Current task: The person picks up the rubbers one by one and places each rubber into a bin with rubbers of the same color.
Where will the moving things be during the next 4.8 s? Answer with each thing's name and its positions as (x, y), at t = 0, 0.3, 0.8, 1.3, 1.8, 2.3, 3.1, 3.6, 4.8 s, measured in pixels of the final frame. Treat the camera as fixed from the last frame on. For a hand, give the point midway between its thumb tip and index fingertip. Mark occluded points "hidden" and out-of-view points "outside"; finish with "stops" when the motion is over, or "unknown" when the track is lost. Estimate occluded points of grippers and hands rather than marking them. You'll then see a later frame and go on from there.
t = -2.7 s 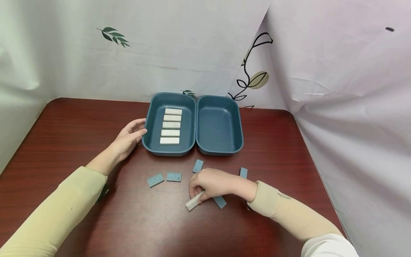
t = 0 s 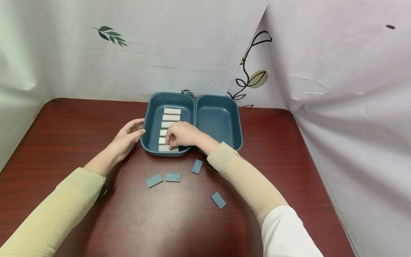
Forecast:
right hand: (163, 148) (163, 147) (162, 147) (162, 147) (161, 143) (167, 135) (208, 121) (229, 117) (236, 125)

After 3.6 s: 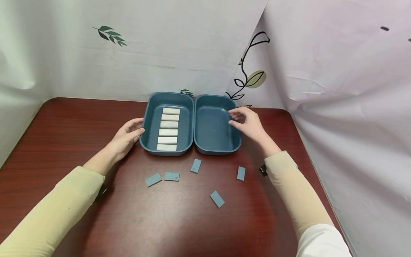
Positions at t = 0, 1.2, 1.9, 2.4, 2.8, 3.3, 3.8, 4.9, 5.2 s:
left hand: (140, 123) (140, 124) (133, 131) (133, 151) (141, 163) (147, 174) (149, 178) (150, 183) (154, 183)
right hand: (227, 117) (234, 125) stops

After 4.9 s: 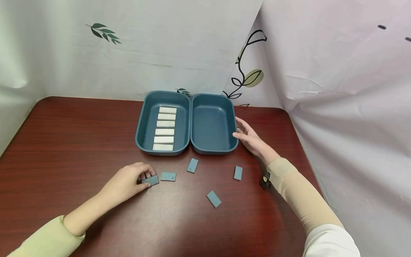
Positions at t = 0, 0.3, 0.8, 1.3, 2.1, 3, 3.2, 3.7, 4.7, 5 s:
blue rubber: (150, 181) (153, 182) (168, 171) (176, 149) (196, 120) (209, 107) (209, 108) (211, 113) stops
left hand: (146, 183) (150, 183) (165, 172) (173, 149) (194, 120) (207, 106) (207, 106) (209, 110) stops

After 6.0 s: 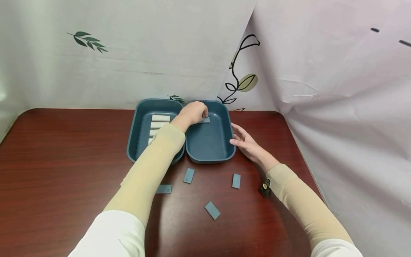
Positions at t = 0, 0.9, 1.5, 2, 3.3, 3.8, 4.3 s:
left hand: (202, 117) (199, 112) (192, 112) (185, 127) (160, 178) (158, 187) (159, 189)

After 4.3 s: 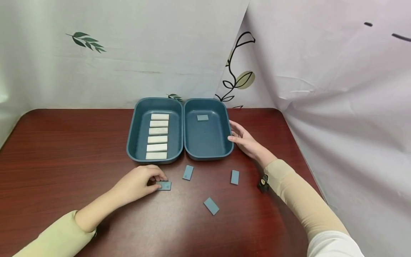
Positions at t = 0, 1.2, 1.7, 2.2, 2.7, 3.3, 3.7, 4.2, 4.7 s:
blue rubber: (164, 186) (162, 188) (166, 189) (173, 175) (180, 161) (187, 143) (193, 134) (198, 125) (199, 123)
left hand: (158, 186) (159, 190) (163, 191) (171, 178) (176, 161) (183, 143) (189, 132) (195, 123) (197, 121)

